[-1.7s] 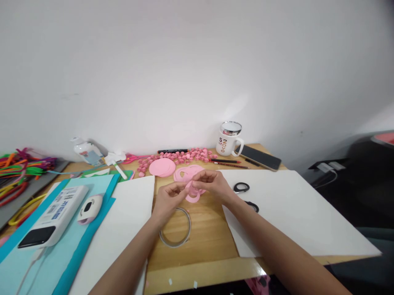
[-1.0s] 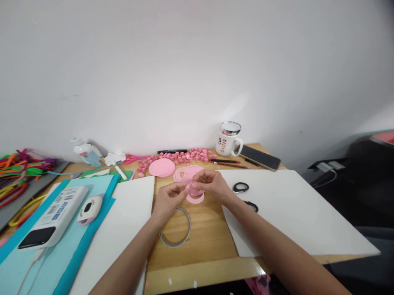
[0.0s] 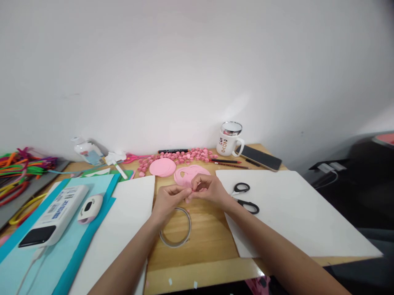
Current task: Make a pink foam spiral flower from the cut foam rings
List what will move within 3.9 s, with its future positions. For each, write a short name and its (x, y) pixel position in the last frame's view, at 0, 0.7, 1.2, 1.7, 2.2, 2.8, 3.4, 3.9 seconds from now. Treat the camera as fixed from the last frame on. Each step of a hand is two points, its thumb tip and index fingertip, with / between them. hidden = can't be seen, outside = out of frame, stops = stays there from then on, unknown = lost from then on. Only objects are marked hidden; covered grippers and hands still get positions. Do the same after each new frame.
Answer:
pink foam strip rolled into a flower: (191, 193) (192, 186) (191, 190) (187, 187) (191, 190) stops
left hand: (192, 190)/(192, 194) (190, 188)/(188, 188) (195, 195)/(193, 191) (186, 185)/(185, 187) (192, 189)/(191, 191) (186, 186)/(185, 183) (191, 189)/(190, 186) (192, 189)/(190, 187)
right hand: (190, 199)/(196, 191) (193, 186)/(195, 175) (193, 190)/(195, 180) (189, 198)/(183, 197) (187, 200)/(186, 204) (192, 190)/(195, 196) (192, 184)/(193, 183) (192, 186)/(190, 185)

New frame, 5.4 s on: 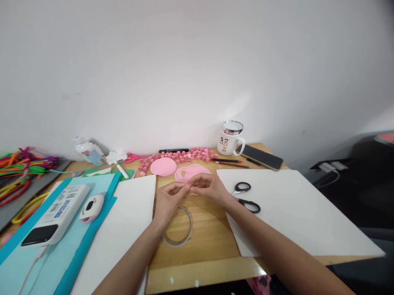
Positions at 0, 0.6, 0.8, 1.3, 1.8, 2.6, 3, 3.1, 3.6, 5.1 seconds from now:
pink foam strip rolled into a flower: (191, 187) (190, 186) (190, 186) (189, 188) (190, 188) (190, 191) (188, 189) (187, 188) (187, 185) (178, 179)
left hand: (192, 187)/(191, 187) (188, 186)/(191, 188) (188, 188)/(190, 189) (188, 190)/(189, 191) (191, 191)/(192, 191) (195, 194)/(189, 191) (191, 190)/(186, 186) (190, 190)/(186, 186) (186, 187)/(187, 185) (180, 181)/(179, 179)
right hand: (191, 192)/(190, 184) (193, 188)/(190, 184) (193, 188)/(191, 184) (191, 192)/(189, 185) (192, 190)/(190, 185) (190, 196)/(190, 186) (191, 191)/(186, 181) (191, 191)/(186, 183) (191, 187)/(185, 180) (192, 237)/(188, 230)

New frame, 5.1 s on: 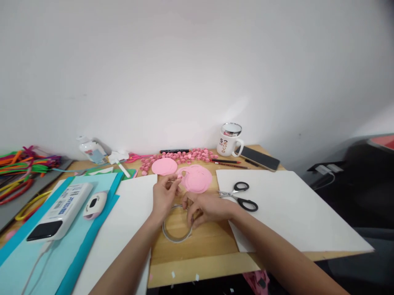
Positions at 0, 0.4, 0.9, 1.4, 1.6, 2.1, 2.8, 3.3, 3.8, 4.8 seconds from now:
pink foam strip rolled into a flower: (179, 178) (181, 177) (180, 177) (179, 177) (178, 177) (177, 178) (181, 178) (190, 188) (180, 180) (186, 185)
white tape roll: (177, 223) (174, 213) (173, 210) (170, 209) (170, 209) (170, 210) (171, 213) (178, 221) (175, 210) (175, 210)
black-handled scissors: (239, 196) (239, 196) (239, 196) (236, 196) (230, 194) (194, 214) (192, 222) (213, 204) (237, 204) (235, 189)
left hand: (182, 179)/(180, 178) (184, 181)/(182, 181) (181, 179)/(180, 182) (178, 178)/(176, 183) (177, 178)/(176, 183) (179, 178)/(176, 184) (183, 182)/(183, 183) (190, 187)/(190, 187) (181, 182)/(181, 184) (188, 186)/(188, 183)
right hand: (193, 233)/(189, 227) (182, 215)/(179, 211) (185, 233)/(172, 225) (249, 200)/(233, 190) (240, 200)/(226, 187) (199, 225)/(183, 206) (200, 225)/(186, 225) (214, 213)/(203, 198) (241, 195)/(232, 193) (204, 187)/(204, 190)

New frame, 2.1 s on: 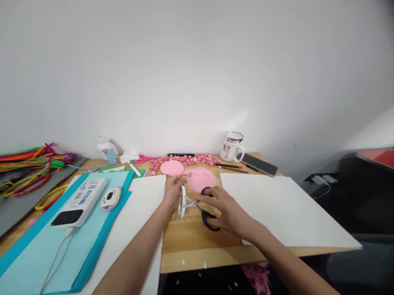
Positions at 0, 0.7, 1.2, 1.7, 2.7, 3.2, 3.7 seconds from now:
pink foam strip rolled into a flower: (187, 175) (189, 177) (197, 186) (188, 179) (195, 182) stops
white tape roll: (182, 202) (183, 205) (188, 213) (186, 202) stops
black-handled scissors: (203, 206) (201, 213) (221, 199) (241, 201) (242, 182) stops
left hand: (189, 175)/(185, 182) (192, 179)/(191, 181) (197, 185)/(197, 186) (189, 180)/(188, 182) (197, 183)/(197, 180) (197, 182)/(197, 180) (200, 185)/(199, 183)
right hand: (207, 217)/(193, 199) (208, 217)/(196, 217) (220, 207)/(211, 193) (244, 194)/(236, 193) (211, 183)/(211, 187) (202, 183)/(200, 187) (198, 184)/(200, 190)

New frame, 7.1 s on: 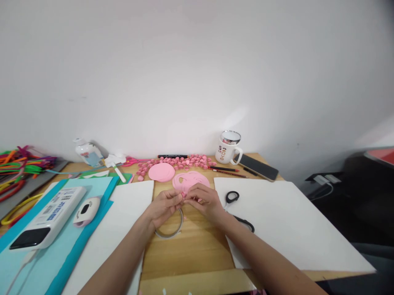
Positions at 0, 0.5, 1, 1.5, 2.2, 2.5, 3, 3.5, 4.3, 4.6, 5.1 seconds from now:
pink foam strip rolled into a flower: (183, 197) (183, 197) (177, 189) (183, 192) (185, 193) (186, 194) (185, 192) (184, 190) (184, 192) (184, 191) (193, 184)
left hand: (185, 197)/(184, 199) (184, 198)/(185, 199) (177, 189)/(177, 190) (182, 192)/(183, 193) (184, 194)/(185, 196) (185, 196)/(185, 196) (186, 195)/(187, 193) (186, 193)/(185, 189) (188, 195)/(188, 191) (187, 195)/(186, 187) (179, 190)/(179, 199)
right hand: (186, 201)/(185, 201) (186, 201)/(187, 202) (186, 206)/(187, 206) (189, 196)/(187, 198) (191, 195)/(189, 198) (190, 196)/(189, 192) (190, 195)/(185, 192) (189, 193)/(187, 194) (189, 195)/(184, 193) (189, 194)/(187, 193) (195, 186)/(195, 185)

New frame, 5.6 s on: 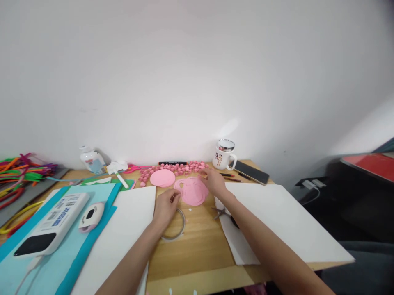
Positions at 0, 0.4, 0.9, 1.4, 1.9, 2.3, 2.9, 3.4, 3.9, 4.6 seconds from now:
pink spiral-cut foam disc: (195, 192) (194, 193) (192, 190) (193, 181) (186, 191) (192, 195) (192, 193) (192, 205) stops
left hand: (180, 196)/(183, 196) (181, 197)/(183, 195) (181, 189)/(180, 187) (176, 183)/(182, 184) (183, 190)/(179, 182) (186, 193)/(186, 184) (179, 183)/(184, 181) (187, 194)/(187, 193) (188, 192)/(189, 196) (187, 193)/(187, 196)
right hand: (203, 178)/(201, 176) (200, 195)/(203, 191) (196, 189)/(198, 186) (198, 187)/(198, 179) (196, 188)/(192, 183) (193, 197)/(188, 184) (193, 191)/(192, 192) (193, 199)/(193, 198) (192, 198)/(191, 199) (194, 193)/(190, 193)

